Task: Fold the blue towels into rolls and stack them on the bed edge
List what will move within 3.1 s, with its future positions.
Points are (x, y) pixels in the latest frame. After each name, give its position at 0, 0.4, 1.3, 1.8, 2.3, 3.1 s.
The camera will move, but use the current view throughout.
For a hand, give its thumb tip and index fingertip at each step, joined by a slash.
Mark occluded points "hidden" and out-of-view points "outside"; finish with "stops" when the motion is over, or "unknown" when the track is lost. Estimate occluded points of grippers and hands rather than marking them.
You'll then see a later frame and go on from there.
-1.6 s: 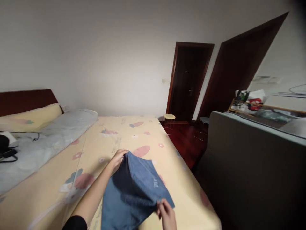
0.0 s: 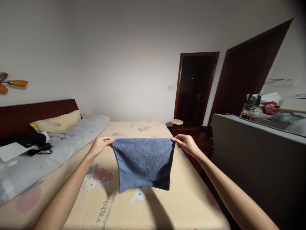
gray-blue towel with white lettering: (144, 165) (143, 171) (144, 182) (144, 190) stops
right hand: (171, 139)/(174, 142) (166, 139)/(169, 144) (166, 196)/(169, 203) (171, 214)/(172, 218) (149, 212)/(146, 200) (154, 212)/(153, 199)

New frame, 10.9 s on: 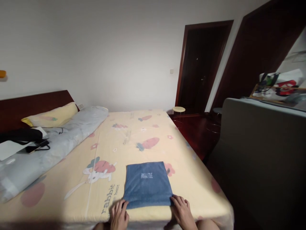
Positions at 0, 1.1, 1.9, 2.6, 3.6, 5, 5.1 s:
gray-blue towel with white lettering: (147, 186) (147, 190) (148, 189) (147, 188) (148, 193) (146, 182) (146, 182)
left hand: (121, 213)/(128, 202) (124, 198)/(126, 194) (123, 212)/(128, 200) (121, 204)/(125, 197) (137, 209)/(140, 197) (128, 196)/(133, 181) (129, 197)/(133, 181)
right hand: (174, 208)/(169, 198) (173, 196)/(172, 190) (178, 207)/(171, 195) (174, 198)/(172, 195) (163, 210)/(156, 195) (169, 190)/(163, 175) (170, 189)/(164, 175)

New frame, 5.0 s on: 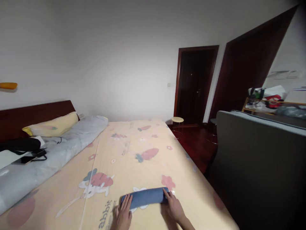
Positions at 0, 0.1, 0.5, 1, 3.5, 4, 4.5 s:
gray-blue towel with white lettering: (145, 197) (145, 197) (146, 196) (146, 196) (148, 208) (176, 175) (193, 171)
left hand: (126, 214)/(132, 196) (127, 215)/(132, 196) (138, 212)/(140, 193) (135, 215)/(140, 195) unknown
right hand: (170, 207)/(164, 189) (171, 206)/(164, 190) (158, 204)/(153, 190) (156, 203)/(153, 193) (150, 205)/(145, 182) (178, 158)/(177, 152) (204, 183)/(202, 176)

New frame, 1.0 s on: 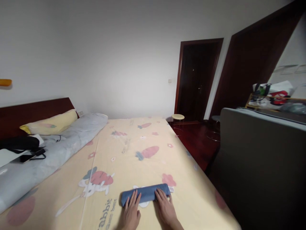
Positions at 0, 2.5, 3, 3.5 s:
gray-blue towel with white lettering: (146, 194) (149, 210) (177, 175) (194, 170)
right hand: (157, 202)/(153, 191) (151, 207)/(145, 183) (180, 158)/(178, 152) (206, 183)/(204, 175)

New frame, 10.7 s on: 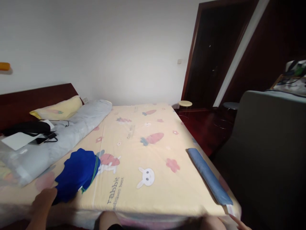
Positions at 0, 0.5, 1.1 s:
bright royal-blue towel: (74, 174) (90, 169) (120, 161)

